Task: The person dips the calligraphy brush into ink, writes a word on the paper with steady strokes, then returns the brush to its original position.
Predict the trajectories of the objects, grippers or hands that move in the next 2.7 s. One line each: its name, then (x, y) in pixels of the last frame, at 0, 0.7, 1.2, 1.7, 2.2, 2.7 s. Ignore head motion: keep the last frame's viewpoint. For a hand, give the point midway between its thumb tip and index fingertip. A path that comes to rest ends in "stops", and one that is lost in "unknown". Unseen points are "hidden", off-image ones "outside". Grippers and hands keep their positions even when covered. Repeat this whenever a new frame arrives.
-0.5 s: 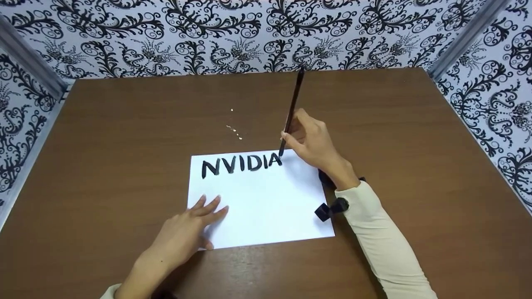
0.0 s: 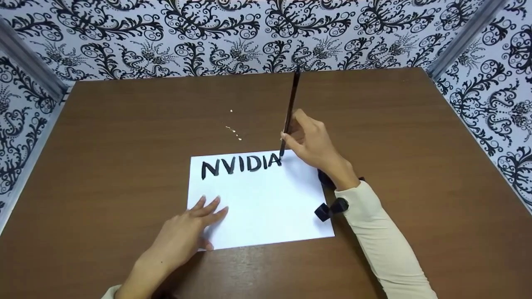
black calligraphy brush: (290, 114) (315, 87) (348, 106) (354, 154) (352, 160) (350, 162)
right hand: (286, 132) (304, 112) (342, 122) (355, 147) (354, 152) (350, 157)

